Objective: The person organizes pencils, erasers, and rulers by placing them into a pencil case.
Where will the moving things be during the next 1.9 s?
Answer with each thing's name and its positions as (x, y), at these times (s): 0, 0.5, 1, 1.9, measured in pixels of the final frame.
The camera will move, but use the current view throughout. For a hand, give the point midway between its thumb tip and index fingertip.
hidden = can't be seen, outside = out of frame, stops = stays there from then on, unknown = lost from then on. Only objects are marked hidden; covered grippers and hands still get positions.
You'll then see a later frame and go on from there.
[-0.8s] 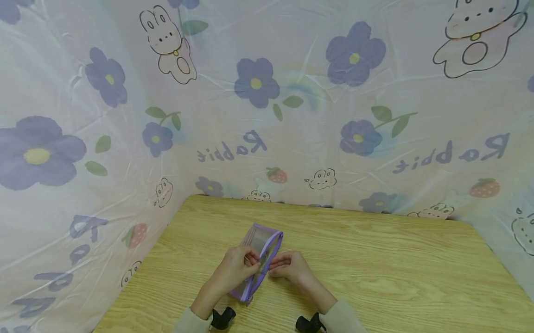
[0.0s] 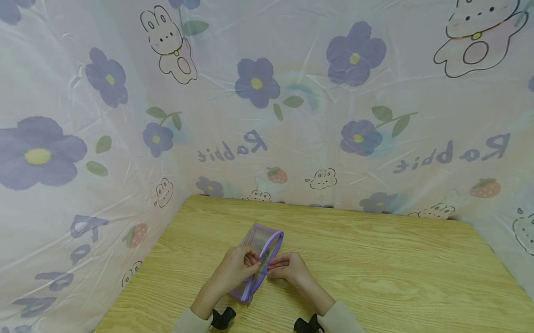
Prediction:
right hand: (270, 271) (270, 272) (268, 272) (289, 261)

